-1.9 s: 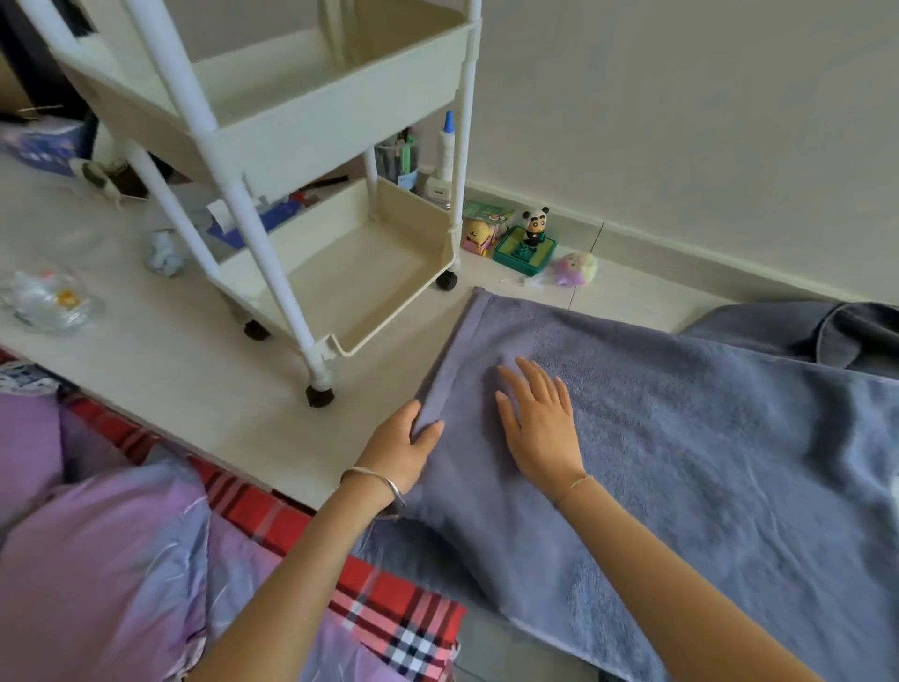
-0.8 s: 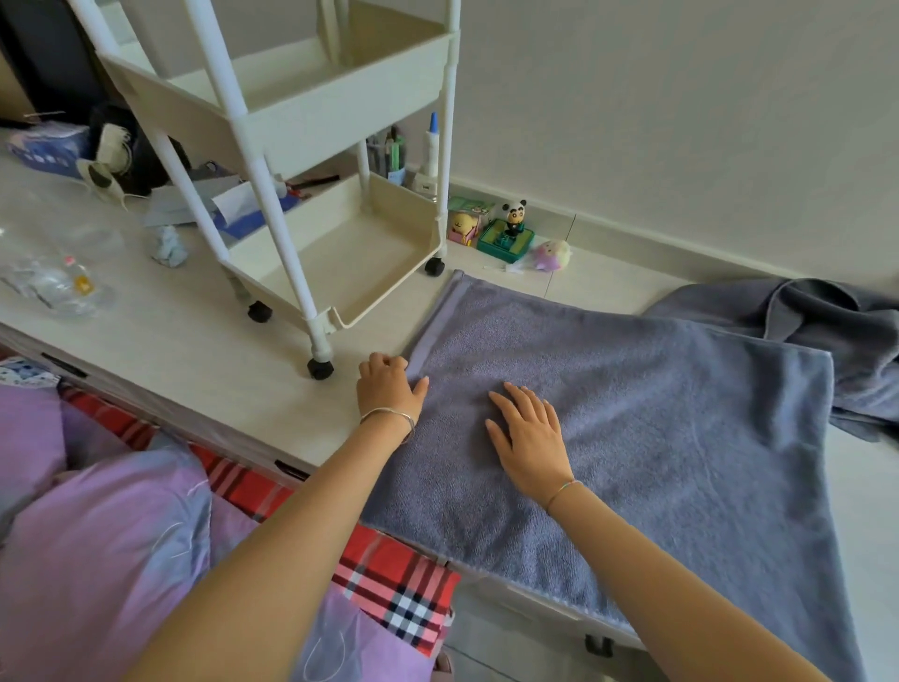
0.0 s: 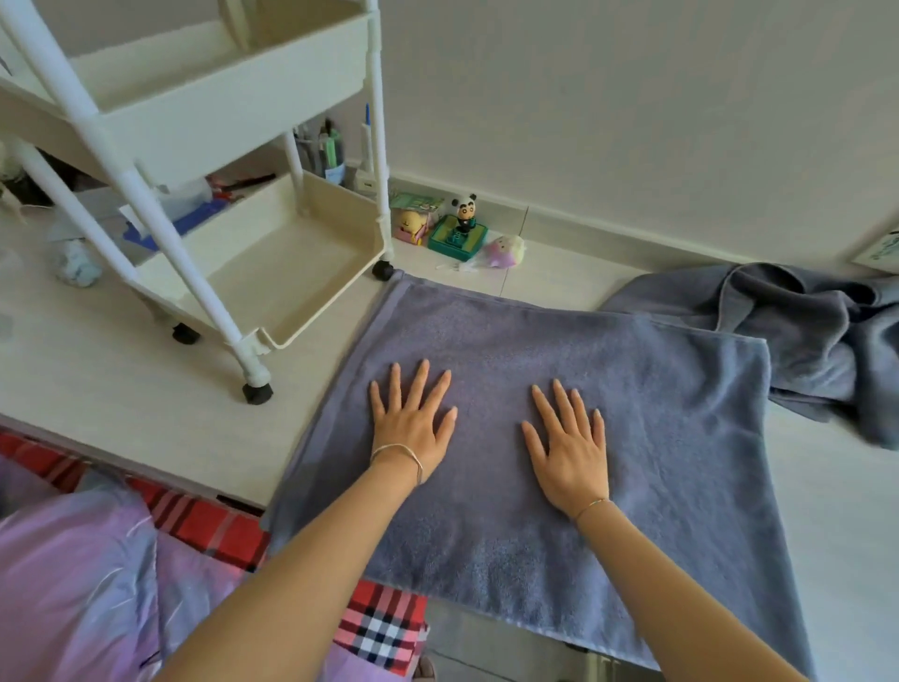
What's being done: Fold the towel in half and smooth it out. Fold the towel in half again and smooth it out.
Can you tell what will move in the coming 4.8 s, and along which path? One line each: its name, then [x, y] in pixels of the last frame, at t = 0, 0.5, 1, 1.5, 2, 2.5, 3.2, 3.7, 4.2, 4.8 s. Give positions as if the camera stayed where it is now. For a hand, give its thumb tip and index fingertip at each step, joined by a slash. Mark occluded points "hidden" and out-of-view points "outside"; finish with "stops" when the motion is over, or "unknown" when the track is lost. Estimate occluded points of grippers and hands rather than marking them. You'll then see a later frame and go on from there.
gray-purple towel: [541, 450] [536, 447] [539, 442] [533, 428] [544, 433] [561, 433] [556, 444] [482, 428] [493, 439] [485, 412]
left hand: [454, 408]/[444, 368] [588, 398]/[577, 354] [603, 366]/[596, 328] [629, 461]/[616, 430] [650, 484]/[626, 429] [665, 494]/[640, 435] [505, 369]/[502, 352] [413, 410]/[403, 407] [438, 315]/[432, 328] [413, 293]/[408, 304]
right hand: [529, 424]/[538, 386] [631, 407]/[643, 373] [707, 369]/[721, 341] [699, 485]/[701, 450] [776, 491]/[798, 480] [778, 428]/[770, 428] [602, 272]/[604, 217] [519, 395]/[523, 366] [535, 329]/[539, 317] [541, 303]/[551, 308]

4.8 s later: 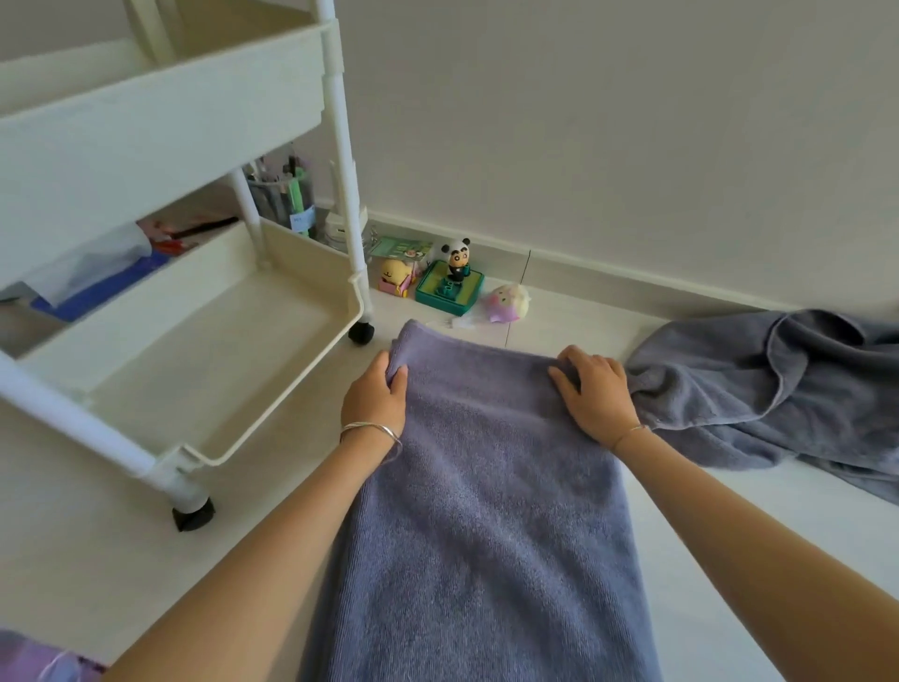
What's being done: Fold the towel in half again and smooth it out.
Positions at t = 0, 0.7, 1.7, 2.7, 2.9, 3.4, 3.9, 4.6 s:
gray-purple towel: [492, 513] [491, 520] [515, 526] [514, 560] [515, 557] [510, 556] [494, 561] [490, 535]
left hand: [398, 363]/[392, 376] [477, 405]/[465, 354] [431, 602]/[381, 540] [303, 614]/[330, 632] [332, 639]/[353, 647] outside [266, 676]/outside outside
right hand: [553, 368]/[565, 373] [562, 375]/[567, 357] [567, 613]/[560, 546] outside/[396, 661] outside/[377, 631] outside outside [525, 665]/[523, 615]

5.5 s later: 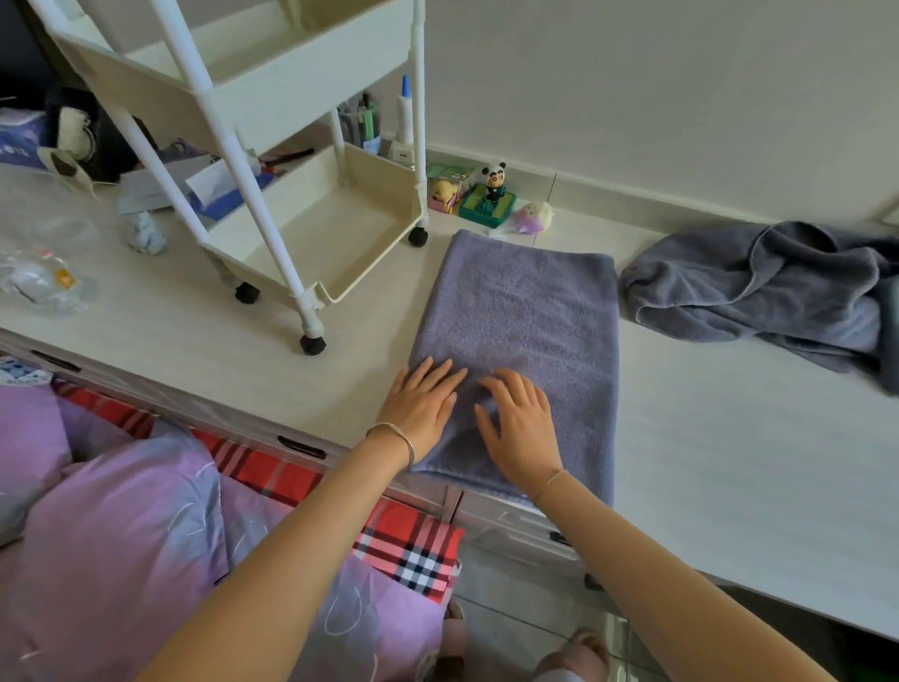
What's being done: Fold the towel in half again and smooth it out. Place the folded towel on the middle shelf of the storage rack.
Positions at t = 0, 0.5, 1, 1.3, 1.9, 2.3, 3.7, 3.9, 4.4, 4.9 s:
gray-purple towel: [520, 359] [521, 358] [522, 362] [516, 357] [516, 365] [520, 365] [537, 416] [538, 412] [540, 420] [539, 421]
left hand: [454, 394]/[459, 368] [449, 401]/[457, 364] [458, 402]/[460, 364] [496, 400]/[494, 361] [472, 515]/[490, 438] [472, 469]/[494, 440] [449, 397]/[426, 366] [514, 372]/[510, 333] [499, 401]/[464, 348] [470, 398]/[404, 392]
right hand: [479, 405]/[482, 386] [496, 477]/[499, 463] [509, 492]/[512, 491] [521, 405]/[525, 370] [530, 518]/[532, 455] [559, 506]/[548, 465] [626, 427]/[649, 417] [566, 384]/[574, 356] [600, 428]/[632, 390] [609, 439]/[632, 457]

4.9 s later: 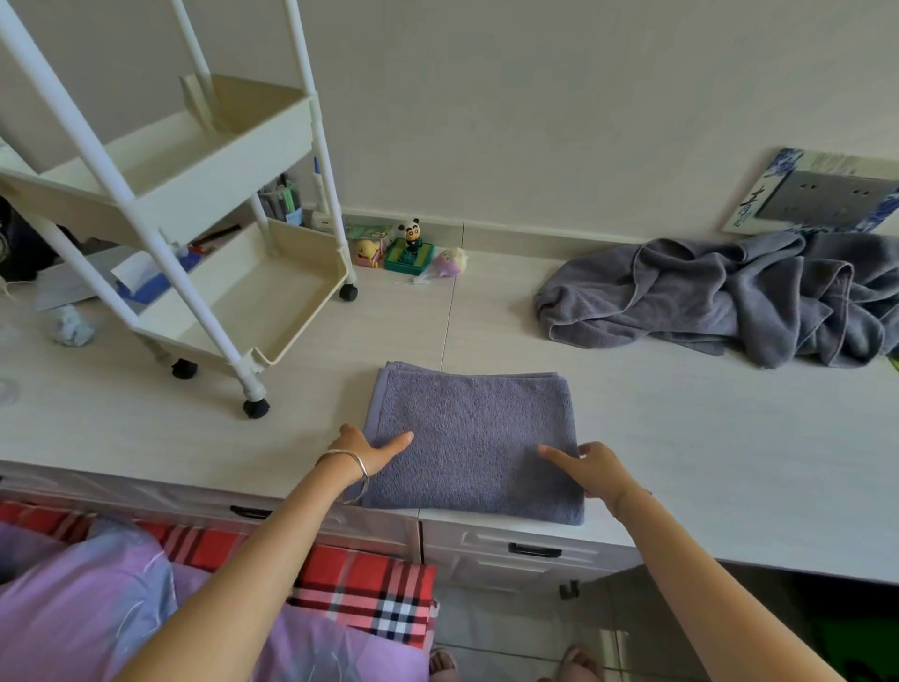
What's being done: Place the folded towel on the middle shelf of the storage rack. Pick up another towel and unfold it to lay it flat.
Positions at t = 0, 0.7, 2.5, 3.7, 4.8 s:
gray-purple towel: [473, 440] [435, 213] [167, 110] [175, 103] hidden
left hand: [411, 431]/[352, 437] [330, 228]/[330, 215] [123, 169]/outside [357, 147]/[327, 110] [674, 276]/[645, 273]
right hand: [538, 445]/[565, 458] [521, 190]/[509, 204] [222, 74]/[225, 57] [428, 132]/[411, 122] [717, 289]/[713, 278]

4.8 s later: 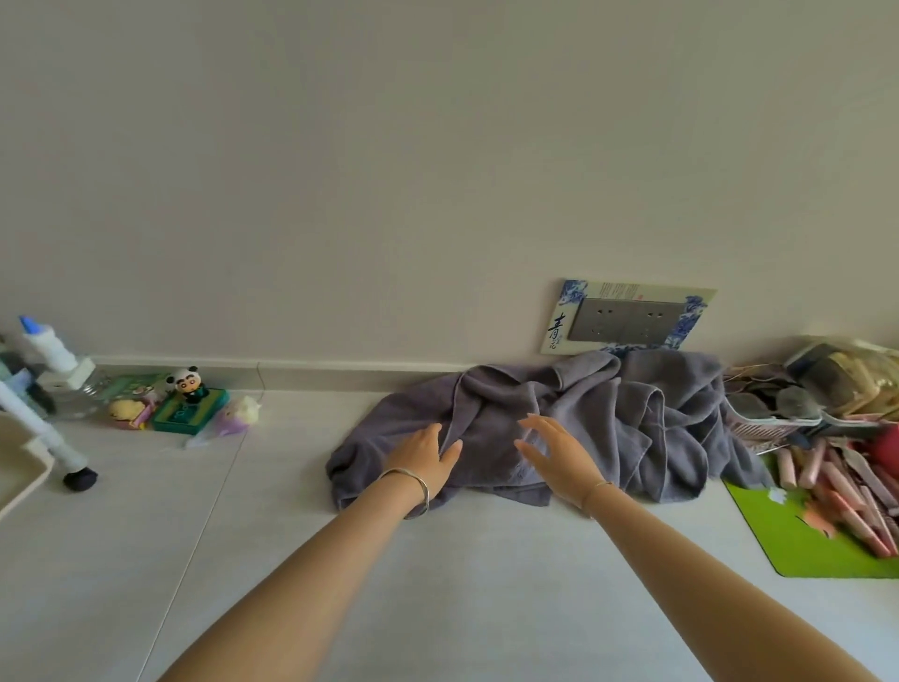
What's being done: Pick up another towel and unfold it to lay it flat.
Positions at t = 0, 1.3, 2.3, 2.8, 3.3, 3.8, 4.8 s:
gray-purple towel: [471, 436] [467, 467] [532, 432] [547, 399] [715, 449] [626, 549] [523, 609]
left hand: [460, 437]/[440, 425] [544, 391]/[540, 397] [648, 342]/[622, 363] [726, 223]/[728, 262] unknown
right hand: [516, 441]/[518, 422] [563, 390]/[553, 381] [666, 319]/[667, 322] [729, 438]/[657, 450] unknown

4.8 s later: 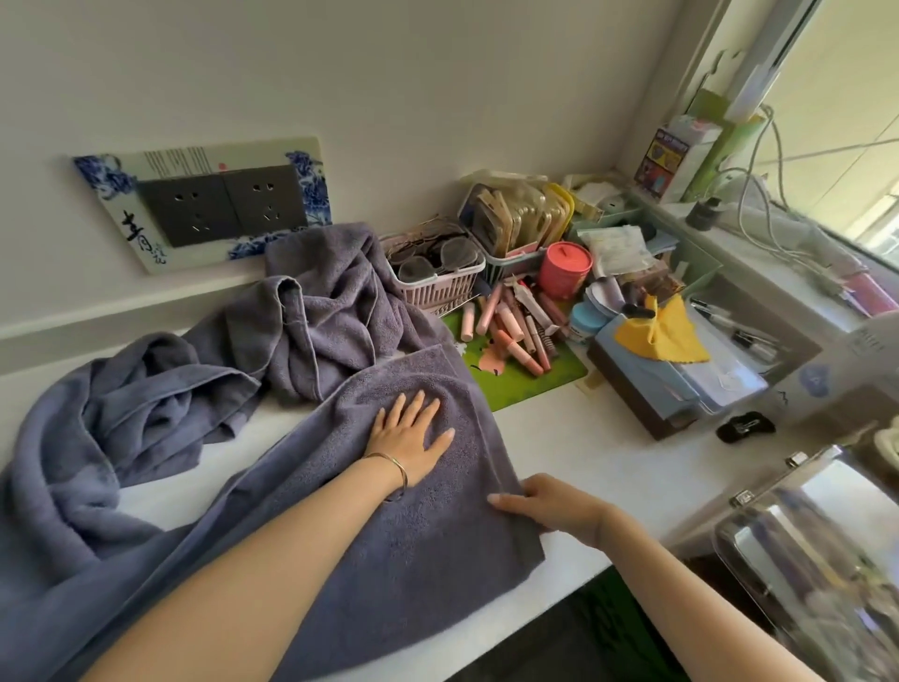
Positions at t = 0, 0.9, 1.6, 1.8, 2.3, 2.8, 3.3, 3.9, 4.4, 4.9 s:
gray-purple towel: [337, 534] [292, 523] [251, 528] [227, 545] [246, 564] [207, 600] outside [28, 656] outside outside
left hand: [449, 431]/[436, 395] [158, 501]/[140, 475] outside/[15, 605] outside outside outside outside outside outside unknown
right hand: [486, 494]/[495, 513] [244, 498]/[250, 477] [68, 590]/[90, 593] [96, 523]/[105, 538] [158, 403]/[169, 396] outside outside outside outside unknown

